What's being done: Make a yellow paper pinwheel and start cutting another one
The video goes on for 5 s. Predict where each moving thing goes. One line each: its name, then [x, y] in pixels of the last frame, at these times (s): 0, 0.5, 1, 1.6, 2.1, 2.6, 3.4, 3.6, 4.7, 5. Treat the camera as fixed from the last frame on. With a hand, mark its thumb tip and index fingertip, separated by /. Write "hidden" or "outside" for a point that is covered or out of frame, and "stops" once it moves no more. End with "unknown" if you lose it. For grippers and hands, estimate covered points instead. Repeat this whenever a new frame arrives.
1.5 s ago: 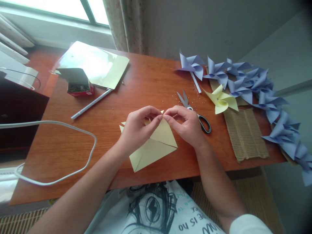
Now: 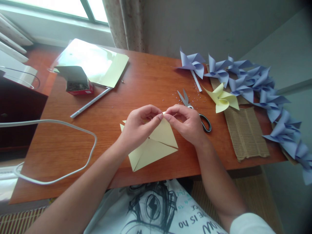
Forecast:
left hand: [168, 118]/[164, 119] [168, 119]/[165, 124] [170, 121]/[166, 124] [167, 119]/[166, 124] [166, 119]/[166, 124] [165, 119]/[165, 124] [161, 117]/[163, 119] [162, 117]/[163, 119] [159, 117]/[161, 118] [159, 116]/[160, 117]

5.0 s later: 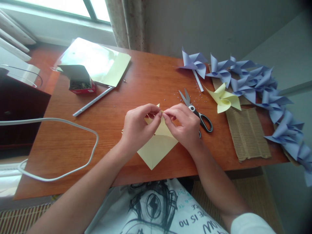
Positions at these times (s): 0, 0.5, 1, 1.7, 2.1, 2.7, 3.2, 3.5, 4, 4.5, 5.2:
yellow paper square with diagonal cuts: [155, 136] [155, 135] [157, 133] [156, 135] [158, 136] [158, 137] [158, 136] [157, 137] [156, 134] [156, 129] [159, 133]
black-and-white handled scissors: [192, 109] [192, 109] [192, 109] [192, 109] [192, 109] [192, 109] [192, 109] [192, 109] [191, 110] [195, 107] [179, 122]
left hand: [160, 115]/[162, 116] [160, 114]/[161, 115] [160, 113]/[160, 116] [161, 114]/[162, 117] [165, 116]/[165, 119] [167, 117]/[166, 119] [167, 117]/[166, 120] [165, 118]/[165, 120] [164, 115]/[164, 118] [163, 114]/[163, 116] [165, 118]/[167, 119]
right hand: [165, 115]/[163, 117] [165, 115]/[162, 115] [166, 115]/[162, 114] [168, 113]/[164, 115] [167, 114]/[168, 114] [167, 115]/[167, 117] [168, 114]/[168, 117] [167, 114]/[166, 117] [197, 121]/[202, 109] [197, 120]/[201, 109] [179, 137]/[183, 115]

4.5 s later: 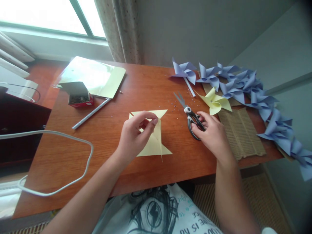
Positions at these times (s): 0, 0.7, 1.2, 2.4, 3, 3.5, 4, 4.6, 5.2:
black-and-white handled scissors: [188, 112] [173, 127] [176, 127] [175, 127] [172, 127] [190, 113] [191, 111] [196, 116] [194, 116]
right hand: [192, 124]/[194, 113] [174, 142]/[176, 121] [176, 141]/[178, 120] [176, 140]/[178, 120] [170, 141]/[172, 123] [198, 117]/[183, 123] [194, 131]/[196, 118] [197, 131]/[202, 120] [189, 133]/[188, 125]

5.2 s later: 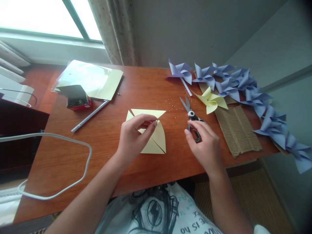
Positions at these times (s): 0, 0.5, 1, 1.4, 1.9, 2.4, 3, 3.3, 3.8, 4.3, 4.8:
yellow paper square with diagonal cuts: [151, 137] [149, 144] [148, 146] [149, 137] [154, 135] [154, 133] [154, 134] [153, 136] [152, 139] [145, 140] [144, 142]
left hand: [157, 124]/[157, 123] [161, 125]/[159, 128] [163, 126]/[160, 130] [142, 113]/[139, 107] [149, 115]/[143, 107] [148, 117]/[144, 109] [149, 118]/[144, 109] [151, 121]/[147, 109] [148, 119]/[146, 107] [151, 120]/[152, 121] [154, 121]/[155, 123]
right hand: [187, 131]/[186, 123] [163, 127]/[162, 129] [163, 129]/[162, 132] [171, 123]/[171, 126] [180, 122]/[181, 121] [179, 124]/[180, 121] [180, 122]/[179, 124] [183, 115]/[180, 112] [154, 117]/[153, 118] [154, 118]/[155, 116] [156, 121]/[150, 122]

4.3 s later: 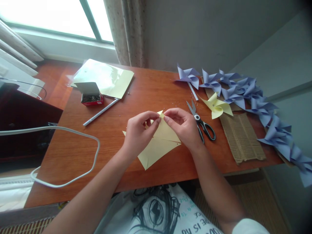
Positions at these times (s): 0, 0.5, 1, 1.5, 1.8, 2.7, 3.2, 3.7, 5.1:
right hand: [164, 117]/[164, 116] [165, 121]/[159, 121] [166, 122]/[159, 122] [164, 119]/[162, 118] [164, 120]/[163, 119] [164, 120]/[163, 120] [164, 120]/[164, 121] [165, 120]/[165, 120] [167, 121]/[165, 124]

